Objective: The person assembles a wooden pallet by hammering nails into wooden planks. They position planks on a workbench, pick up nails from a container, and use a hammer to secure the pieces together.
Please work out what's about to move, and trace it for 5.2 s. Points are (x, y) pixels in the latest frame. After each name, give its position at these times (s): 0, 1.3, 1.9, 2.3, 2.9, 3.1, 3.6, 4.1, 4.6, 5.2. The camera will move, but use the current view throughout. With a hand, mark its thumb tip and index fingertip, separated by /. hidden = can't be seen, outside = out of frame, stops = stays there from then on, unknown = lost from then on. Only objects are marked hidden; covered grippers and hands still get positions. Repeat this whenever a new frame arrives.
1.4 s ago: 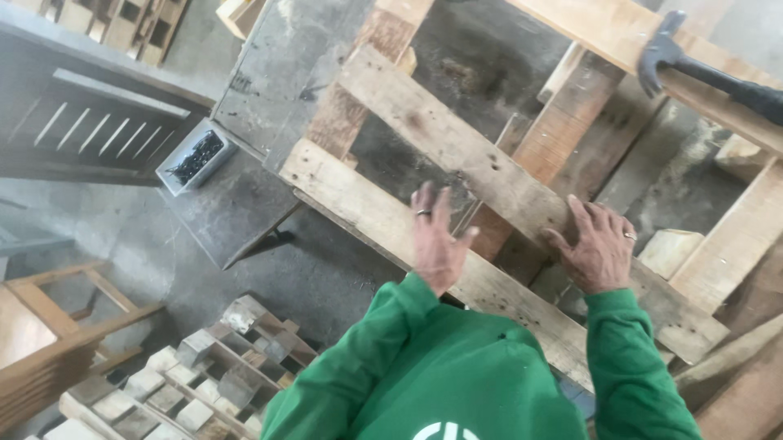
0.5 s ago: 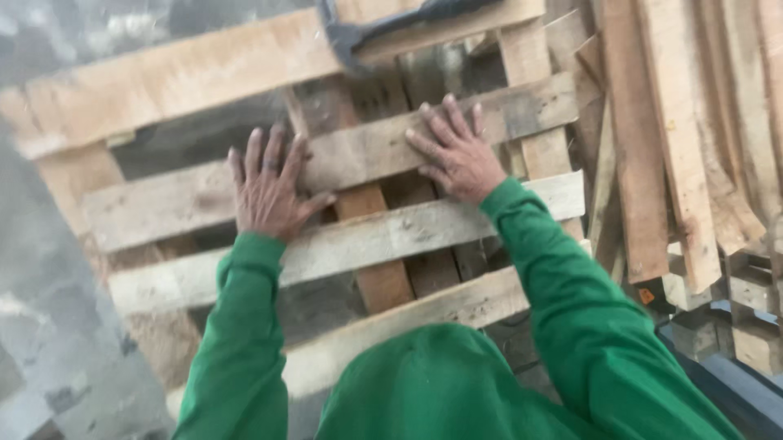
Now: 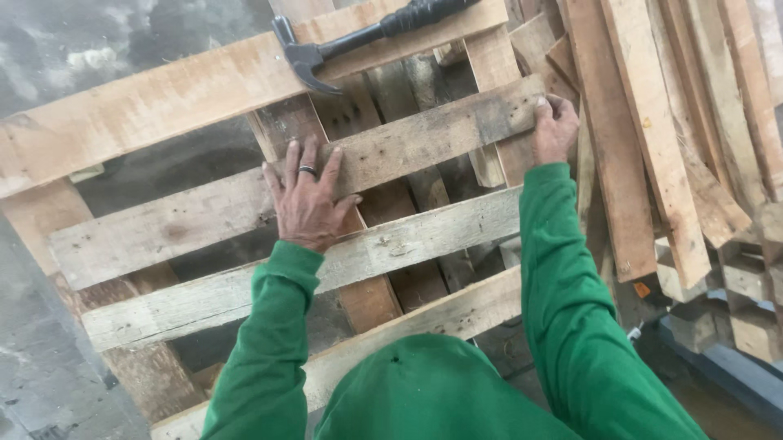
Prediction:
grey-brown weathered plank: (312, 180) (320, 153) (321, 161) (313, 172) stops
whitish plank: (330, 262) (330, 262) (347, 293) (335, 291) (346, 279) (339, 275) (359, 282) (335, 296) (686, 113) outside
pale plank with yellow spot: (651, 110) (651, 110) (651, 110) (651, 110) (651, 110) (651, 110) (651, 110) (651, 110) (651, 110) (664, 128)
left hand: (360, 204)/(334, 147) (265, 208)/(207, 210) (217, 209)/(227, 215) (257, 285)/(219, 290) (250, 296)/(237, 299) (246, 295)/(245, 282) (240, 348)/(260, 303) (297, 302)/(268, 282) (668, 203)/(648, 139) (597, 250)/(594, 226)
right hand: (541, 102)/(544, 95) (516, 128)/(513, 115) (415, 230)/(412, 226) (441, 229)/(433, 217) (539, 210)/(555, 188) (544, 212)/(555, 195) (561, 225)/(562, 208) (578, 201)/(589, 185) (708, 232)/(701, 224) (648, 204)/(677, 180)

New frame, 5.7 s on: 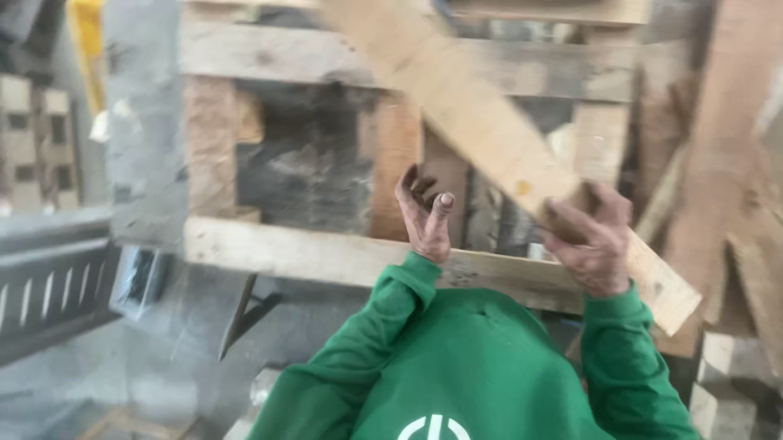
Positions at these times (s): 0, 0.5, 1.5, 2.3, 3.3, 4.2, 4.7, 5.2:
pale plank with yellow spot: (489, 141) (390, 164) (396, 155) stops
reddish-brown plank: (722, 159) (722, 159) (722, 159) (761, 178) (375, 220) (376, 225) (380, 220) (375, 216)
left hand: (448, 198)/(415, 170) (385, 207)/(366, 169) (396, 190)/(397, 133) (508, 291)/(517, 266) (375, 257)/(364, 257) (427, 265)/(435, 217) (428, 257)/(432, 215) (430, 252)/(435, 209)
right hand: (546, 238)/(561, 209) (445, 209)/(450, 177) (625, 199)/(630, 196) (709, 273)/(750, 258) (454, 239)/(454, 215) (613, 278)/(615, 274) (614, 264)/(618, 262) (610, 261)/(610, 256)

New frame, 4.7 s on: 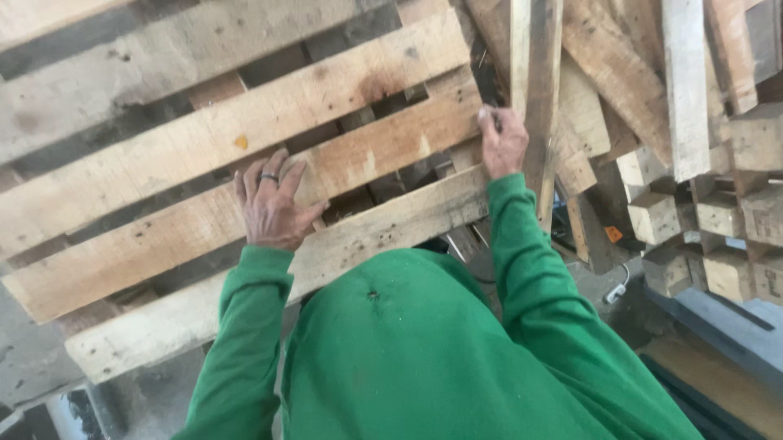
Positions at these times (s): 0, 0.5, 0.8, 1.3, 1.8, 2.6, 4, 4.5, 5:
grey-brown weathered plank: (184, 51) (184, 51) (184, 51) (184, 51) (184, 51) (190, 35) (202, 43) stops
reddish-brown plank: (257, 202) (250, 201) (254, 185) (254, 199) (254, 199) (254, 199) (260, 200) stops
left hand: (327, 208)/(302, 164) (326, 201)/(301, 157) (320, 190)/(273, 140) (249, 165)/(205, 110) (362, 122)/(349, 52) (293, 59)/outside (381, 189)/(368, 133) stops
right hand: (485, 112)/(488, 109) (481, 112)/(480, 107) (485, 105)/(487, 101) (450, 46)/(459, 42) (450, 43)/(454, 42) outside (476, 108)/(477, 105) stops

